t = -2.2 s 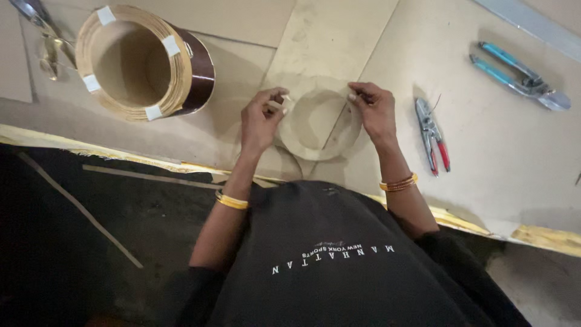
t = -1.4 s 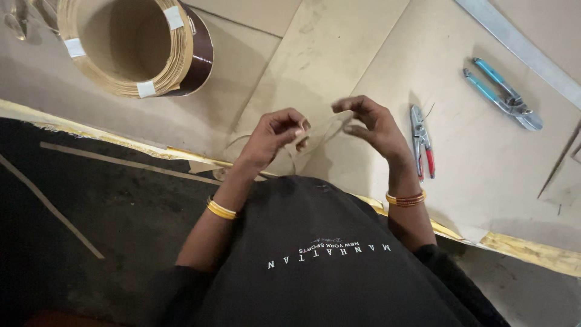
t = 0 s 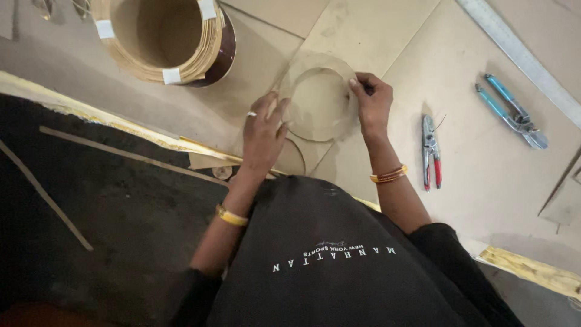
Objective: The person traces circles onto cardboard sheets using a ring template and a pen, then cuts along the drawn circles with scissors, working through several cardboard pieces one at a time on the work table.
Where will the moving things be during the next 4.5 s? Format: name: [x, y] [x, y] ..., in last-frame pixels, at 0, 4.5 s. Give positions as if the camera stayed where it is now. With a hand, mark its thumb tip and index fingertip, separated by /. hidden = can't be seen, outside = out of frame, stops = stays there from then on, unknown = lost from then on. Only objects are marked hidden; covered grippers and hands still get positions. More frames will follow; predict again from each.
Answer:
left hand: [286, 126]/[284, 98] [288, 114]/[297, 88]
right hand: [350, 81]/[351, 77] [328, 137]/[324, 132]

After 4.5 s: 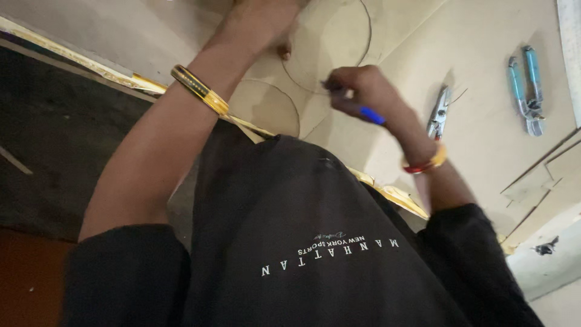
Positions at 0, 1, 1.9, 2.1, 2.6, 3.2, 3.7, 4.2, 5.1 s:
cardboard ring template: [325, 44] [329, 27] [332, 23] [339, 26] [326, 26] [329, 28] [335, 24] [340, 20] [340, 18]
blue ballpoint pen: [358, 106] outside outside [417, 49] [376, 104] [340, 102] [364, 108] [324, 104] [453, 11]
left hand: [283, 51]/[298, 14] [297, 57]/[379, 37] [375, 43]/outside [364, 40]/outside [330, 47]/[367, 38] [328, 47]/[371, 40] [369, 47]/outside [360, 47]/[349, 26] [322, 52]/[381, 28]
right hand: [332, 92]/[328, 84] outside outside [388, 42]/[396, 28] [369, 85]/[374, 76] [342, 100]/[343, 90] [342, 98]/[343, 92] [306, 89]/[305, 77] [406, 15]/outside

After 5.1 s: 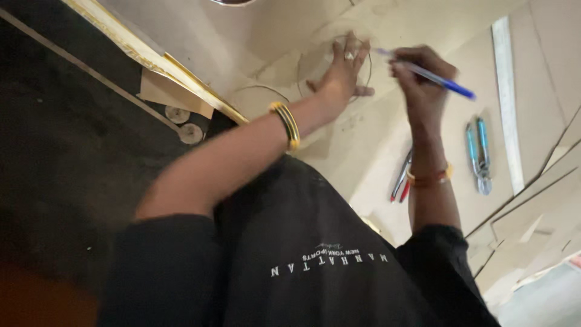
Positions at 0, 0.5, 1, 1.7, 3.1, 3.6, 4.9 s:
cardboard ring template: [337, 68] [354, 68] [351, 71] [345, 74] [328, 70] [334, 69] [404, 17]
blue ballpoint pen: [427, 74] [326, 61] [319, 60] [373, 9] [394, 114] [359, 122] [424, 77]
left hand: [317, 90]/[367, 84] [322, 97]/[377, 99] [320, 96]/[377, 104] [313, 92]/[382, 92] [355, 88]/[360, 45] [290, 107]/[318, 82] [365, 6]/outside
right hand: [392, 69]/[392, 58] [328, 89]/[318, 83] [319, 91]/[308, 85] [349, 31]/[344, 20] [370, 115]/[372, 112] [353, 115]/[356, 102] [409, 65]/[427, 53]

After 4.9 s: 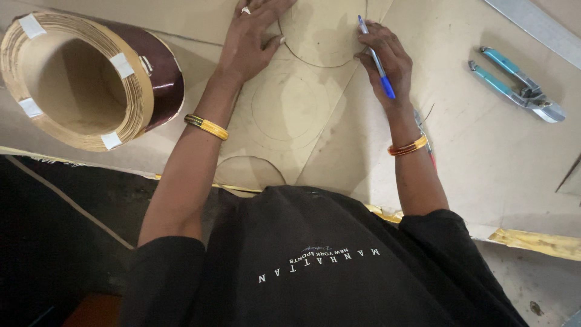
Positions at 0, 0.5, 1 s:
cardboard ring template: [320, 23] [332, 22] [327, 20]
blue ballpoint pen: [376, 58] [391, 45] [392, 45]
left hand: [281, 37]/[287, 1] [295, 50]/[285, 12] [287, 21]/[269, 9]
right hand: [356, 55]/[363, 38] [355, 55]/[384, 21] [356, 57]/[384, 23]

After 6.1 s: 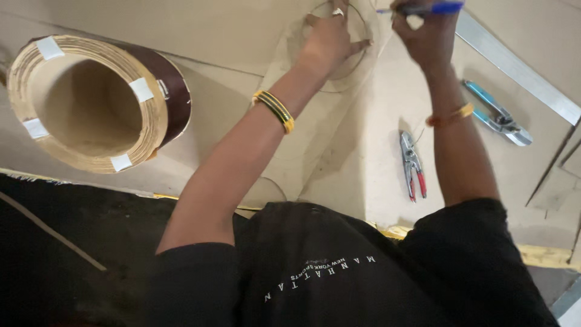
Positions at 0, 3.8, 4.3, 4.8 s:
cardboard ring template: [332, 41] hidden hidden [339, 26]
blue ballpoint pen: hidden [366, 103] [414, 64] [384, 108]

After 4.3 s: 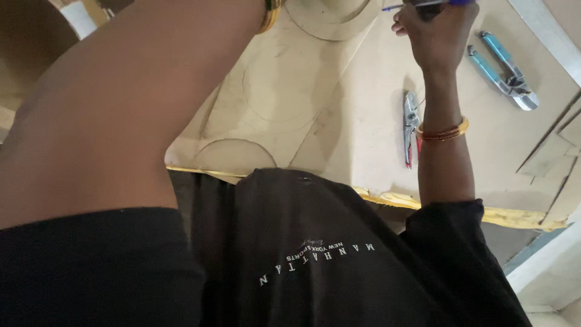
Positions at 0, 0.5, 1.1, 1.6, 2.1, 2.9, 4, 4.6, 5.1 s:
cardboard ring template: hidden outside outside outside [283, 12] hidden outside hidden hidden
blue ballpoint pen: [427, 4] [387, 59] [478, 168] hidden hidden hidden hidden hidden hidden
red-handled snips: [411, 125] [411, 125] [411, 125] [411, 125] [411, 125] [397, 112] [357, 118] [340, 143] [339, 137]
long cardboard strip: [286, 77] [286, 77] [286, 77] [286, 77] [286, 77] [286, 77] [255, 46] [260, 85] [230, 108]
right hand: [407, 6]/[405, 4] [375, 42]/[378, 35] [474, 166]/[458, 139] outside [436, 231]/[513, 222] [381, 139]/[406, 130] [347, 134]/[345, 143] [347, 169]/[339, 164] [339, 160]/[332, 156]

